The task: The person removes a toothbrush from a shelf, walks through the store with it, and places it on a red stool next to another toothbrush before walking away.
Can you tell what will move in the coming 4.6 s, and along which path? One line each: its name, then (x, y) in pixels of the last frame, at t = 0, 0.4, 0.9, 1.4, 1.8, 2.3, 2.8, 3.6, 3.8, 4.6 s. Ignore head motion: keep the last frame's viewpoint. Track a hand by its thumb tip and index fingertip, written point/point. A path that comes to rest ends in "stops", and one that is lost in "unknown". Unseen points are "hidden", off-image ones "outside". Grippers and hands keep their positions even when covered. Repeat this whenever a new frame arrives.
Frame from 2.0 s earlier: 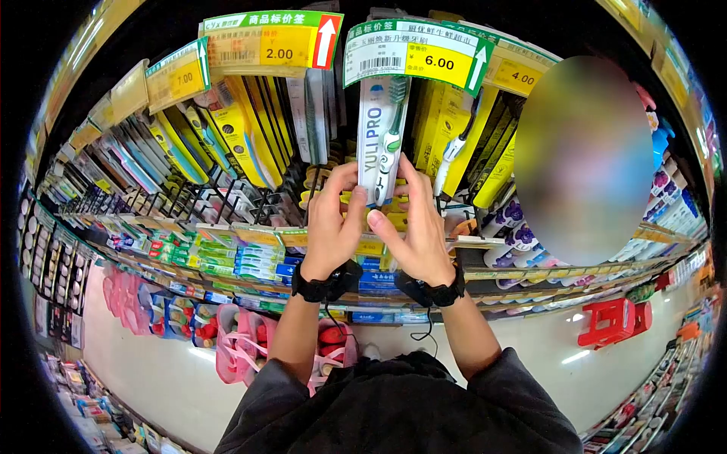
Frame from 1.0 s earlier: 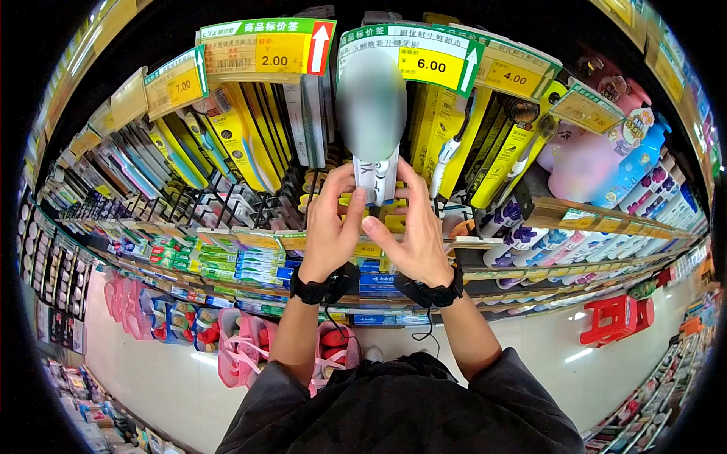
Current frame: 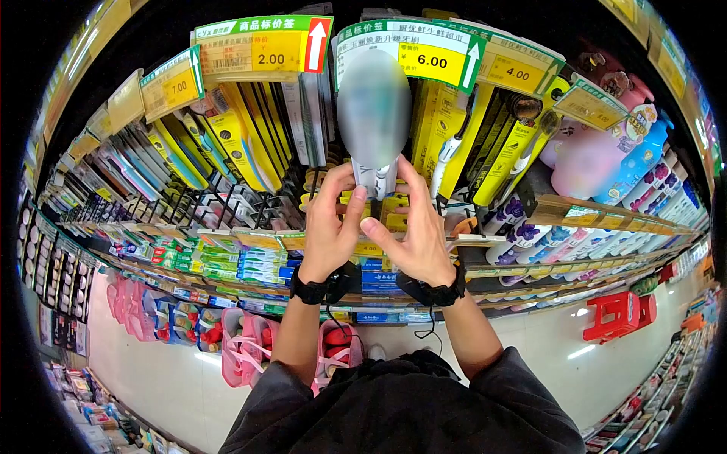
green toothbrush in white YULI PRO package: (375, 168) (376, 146) (385, 153) (390, 166) (393, 158) (382, 175) (448, 311) (600, 403) (608, 417) (626, 446)
left hand: (363, 190)/(358, 167) (364, 191)/(359, 166) (365, 191)/(360, 168) (365, 194)/(359, 167) (363, 201)/(362, 183) (361, 228)/(355, 206) (439, 359)/(434, 347) (578, 425)/(581, 418) (588, 434)/(591, 428) (614, 451)/(613, 450)
right hand: (362, 225)/(404, 159) (362, 226)/(403, 161) (361, 224)/(402, 162) (383, 208)/(404, 163) (379, 222)/(397, 175) (383, 251)/(394, 200) (458, 374)/(465, 337) (576, 438)/(591, 420) (584, 448)/(600, 433) outside

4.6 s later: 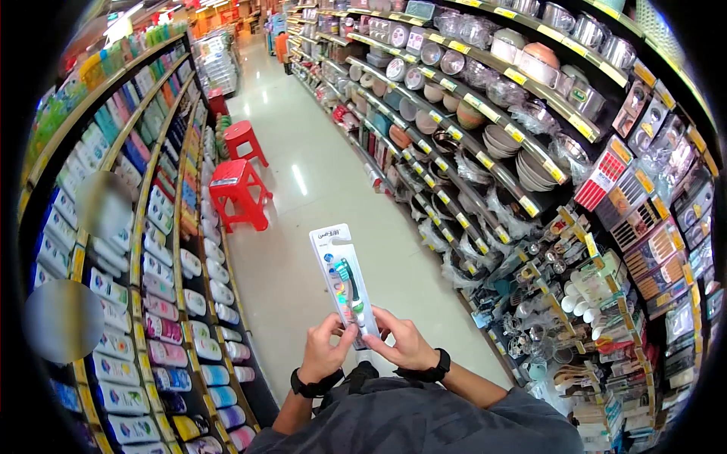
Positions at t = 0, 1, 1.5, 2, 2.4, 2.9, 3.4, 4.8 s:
green toothbrush in white YULI PRO package: (345, 287) (374, 211) (375, 169) (355, 175) (340, 175) (322, 134) (285, 145) (268, 154)
left hand: (353, 327)/(351, 324) (374, 238)/(371, 241) (386, 191)/(383, 192) (377, 189)/(372, 192) (366, 190)/(359, 191) (335, 146)/(332, 147) (299, 156)/(296, 157) (290, 146)/(290, 153)
right hand: (366, 338)/(363, 305) (385, 247)/(386, 224) (397, 195)/(390, 177) (386, 196)/(371, 182) (373, 192)/(357, 181) (342, 153)/(335, 142) (306, 154)/(297, 145) (296, 146)/(279, 152)

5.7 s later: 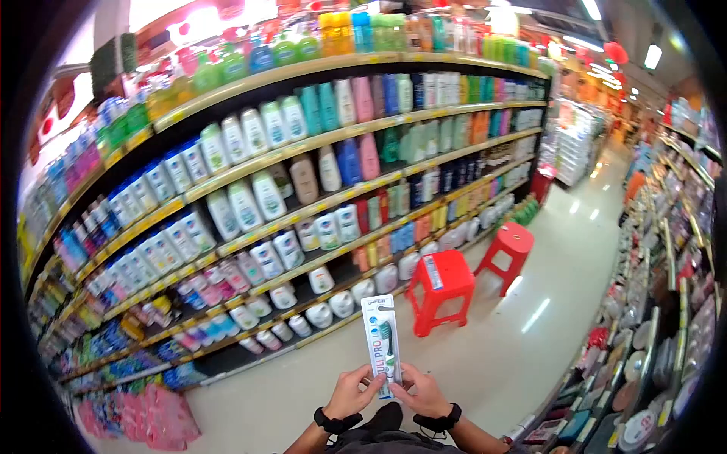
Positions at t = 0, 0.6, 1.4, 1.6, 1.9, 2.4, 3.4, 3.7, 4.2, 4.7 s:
green toothbrush in white YULI PRO package: (383, 345) (436, 275) (473, 252) (482, 244) (503, 225) (521, 213) (484, 183) (468, 183) (470, 179) (475, 197)
left hand: (385, 378)/(382, 373) (428, 306)/(429, 300) (461, 275)/(464, 272) (473, 265)/(473, 263) (502, 245)/(499, 243) (523, 234)/(518, 230) (486, 200)/(483, 198) (473, 197)/(469, 194) (472, 194)/(465, 188) (478, 208)/(473, 206)
right hand: (390, 388)/(394, 364) (432, 316)/(440, 296) (464, 282)/(474, 270) (476, 271)/(483, 259) (504, 251)/(505, 240) (529, 235)/(525, 226) (491, 200)/(489, 193) (478, 200)/(477, 189) (482, 192)/(477, 188) (486, 207)/(481, 203)

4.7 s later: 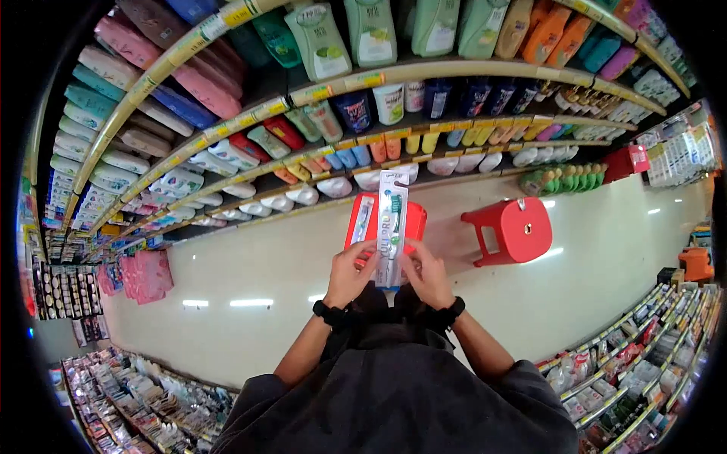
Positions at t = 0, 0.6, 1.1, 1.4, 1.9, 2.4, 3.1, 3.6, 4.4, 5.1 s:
green toothbrush in white YULI PRO package: (392, 228) (386, 231) (383, 231) (377, 230) (377, 228) (377, 226) (376, 228) (376, 228) (376, 228) hidden
left hand: (378, 255)/(377, 241) (378, 249)/(376, 239) (376, 239)/(374, 233) (372, 237)/(368, 232) (372, 233)/(369, 231) (372, 234)/(371, 233) (366, 330)/(365, 327) (376, 375)/(367, 376) (285, 407)/(291, 411) (191, 406)/(192, 406)
right hand: (400, 261)/(405, 241) (392, 243)/(395, 236) (384, 237)/(387, 239) (378, 234)/(382, 236) (377, 230)/(381, 232) (377, 237)/(383, 235) (391, 261)/(393, 257) (386, 297)/(387, 289) (261, 343)/(264, 335) (193, 390)/(195, 385)

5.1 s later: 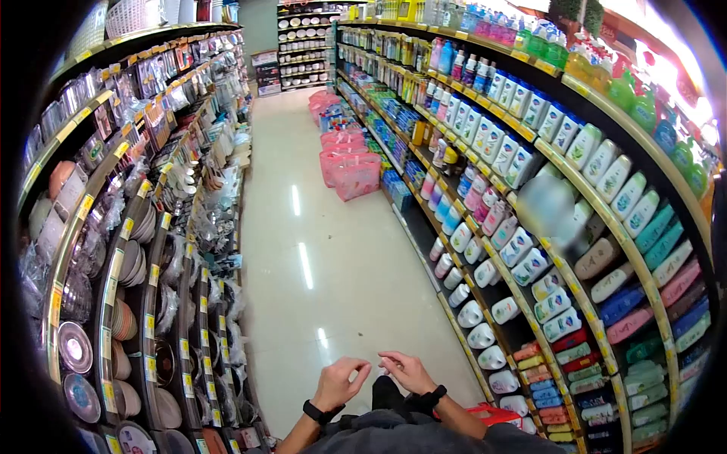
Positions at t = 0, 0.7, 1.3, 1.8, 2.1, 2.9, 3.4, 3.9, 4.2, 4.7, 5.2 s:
left hand: (369, 368)/(366, 366) (365, 265)/(365, 267) (357, 238)/(360, 242) (359, 204)/(358, 206) (345, 193)/(335, 182) (326, 181)/(317, 168) (316, 152)/(306, 145) (327, 147)/(319, 141) (339, 135)/(334, 131) (336, 119)/(338, 110) (320, 114)/(322, 108)
right hand: (385, 361)/(381, 354) (381, 277)/(372, 275) (371, 297)/(365, 294) (361, 231)/(358, 223) (338, 200)/(338, 183) (321, 182)/(321, 169) (316, 153)/(309, 146) (327, 146)/(320, 142) (337, 138)/(336, 132) (333, 119)/(339, 112) (317, 114)/(323, 108)

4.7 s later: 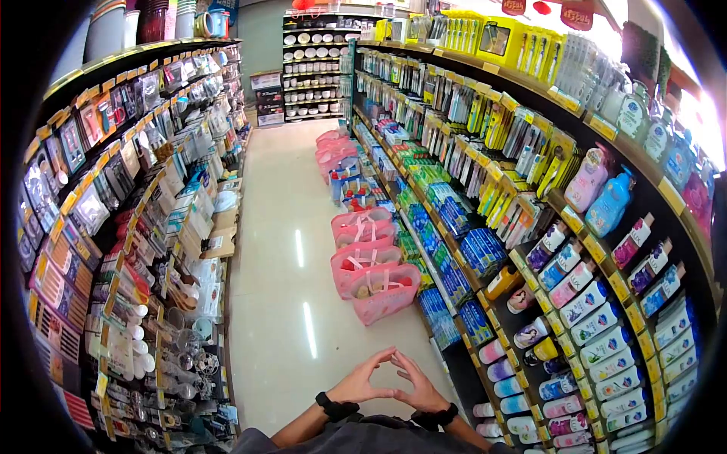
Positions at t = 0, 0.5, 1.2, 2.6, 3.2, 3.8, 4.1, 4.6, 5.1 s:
left hand: (396, 394)/(394, 348) (351, 355)/(350, 316) (361, 326)/(367, 306) (409, 232)/(417, 215) (396, 212)/(410, 202) (391, 212)/(405, 203) (389, 216)/(407, 204) (388, 213)/(405, 204) (399, 218)/(417, 211)
right hand: (388, 394)/(398, 351) (344, 355)/(354, 317) (363, 319)/(369, 305) (410, 216)/(422, 211) (394, 210)/(412, 202) (394, 208)/(407, 202) (388, 205)/(410, 200) (386, 206)/(408, 200) (398, 213)/(419, 208)

